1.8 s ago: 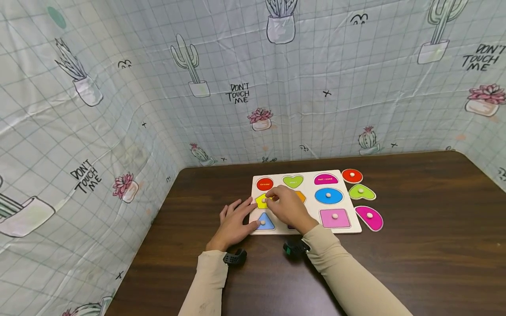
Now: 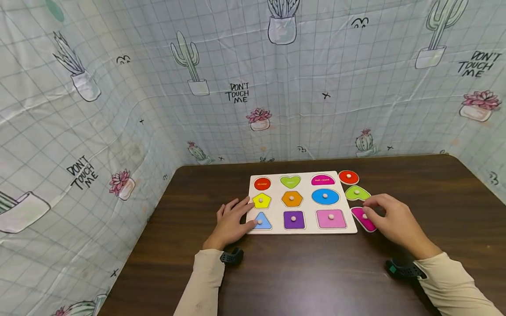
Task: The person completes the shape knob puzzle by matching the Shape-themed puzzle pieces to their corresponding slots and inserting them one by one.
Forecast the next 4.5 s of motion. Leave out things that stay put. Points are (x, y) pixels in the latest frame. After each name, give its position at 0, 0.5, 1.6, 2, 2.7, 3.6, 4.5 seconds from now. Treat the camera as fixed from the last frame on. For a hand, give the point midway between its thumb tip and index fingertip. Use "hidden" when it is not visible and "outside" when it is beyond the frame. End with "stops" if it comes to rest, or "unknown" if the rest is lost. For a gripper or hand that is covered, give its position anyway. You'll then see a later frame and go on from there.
magenta half-round puzzle piece: (364, 219) (365, 218) (366, 218) (365, 218) (365, 217) (368, 213) (367, 204)
right hand: (363, 208) (368, 221) (367, 222) (367, 220) (365, 214) (369, 212) (367, 202)

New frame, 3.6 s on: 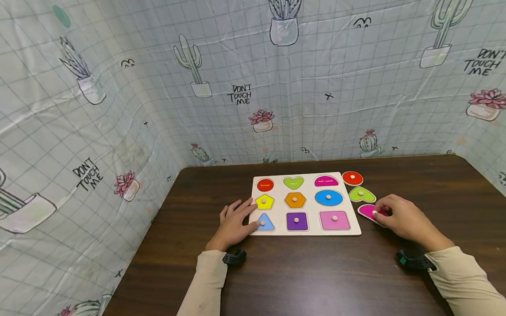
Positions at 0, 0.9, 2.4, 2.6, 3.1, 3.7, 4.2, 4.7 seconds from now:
magenta half-round puzzle piece: (372, 214) (371, 205) (358, 190) (358, 189) (353, 188) (350, 183) (345, 178) (336, 176)
right hand: (374, 214) (372, 204) (361, 190) (361, 190) (355, 188) (353, 183) (348, 178) (340, 174)

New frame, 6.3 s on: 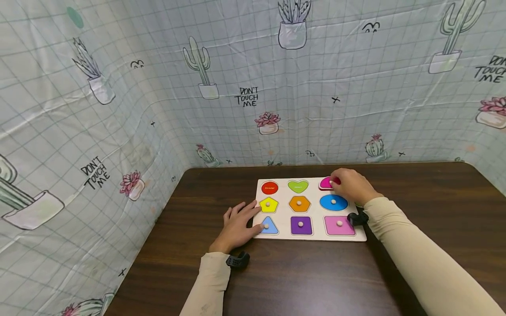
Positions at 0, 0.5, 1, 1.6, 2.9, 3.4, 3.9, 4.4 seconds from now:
right hand: (331, 182) (331, 183) (330, 184) (331, 183) (331, 185) (334, 186) (342, 181) (361, 181)

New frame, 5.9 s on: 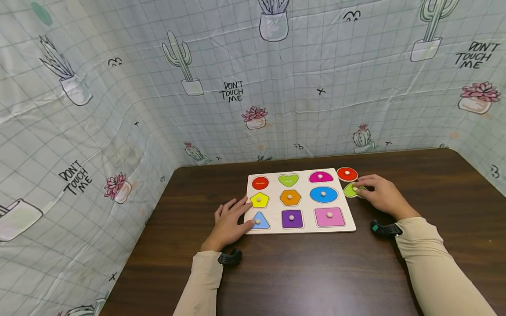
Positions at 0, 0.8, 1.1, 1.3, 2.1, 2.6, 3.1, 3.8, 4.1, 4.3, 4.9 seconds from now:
green heart puzzle piece: (353, 190) (357, 192) (359, 190) (360, 189) (360, 185) (360, 186) (360, 183) (361, 180) (359, 180) (358, 179) (350, 182)
right hand: (354, 188) (358, 188) (359, 186) (360, 185) (361, 183) (360, 184) (360, 182) (364, 179) (361, 177) (360, 175) (350, 177)

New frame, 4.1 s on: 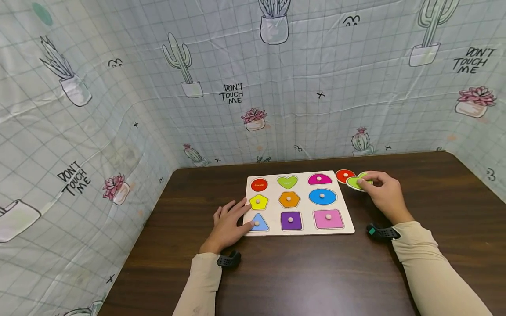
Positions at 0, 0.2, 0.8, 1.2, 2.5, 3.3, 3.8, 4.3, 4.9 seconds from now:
green heart puzzle piece: (357, 183) (357, 181) (349, 184) (340, 184) (321, 176) (309, 172) (300, 179) (297, 179) (290, 180)
right hand: (360, 179) (359, 177) (349, 179) (341, 181) (324, 171) (311, 168) (302, 175) (299, 175) (292, 177)

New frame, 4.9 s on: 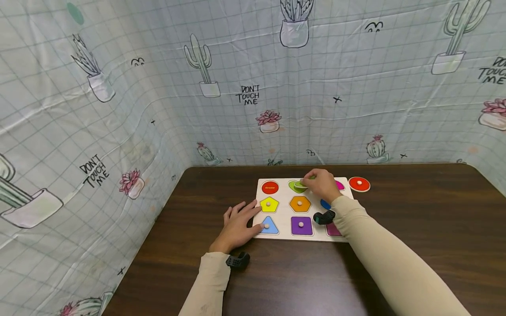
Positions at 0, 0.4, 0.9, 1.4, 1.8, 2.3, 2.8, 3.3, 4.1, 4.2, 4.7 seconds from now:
right hand: (304, 181) (301, 183) (299, 183) (300, 183) (299, 184) (299, 184) (302, 187) (308, 182) (336, 175) (341, 174) (366, 176)

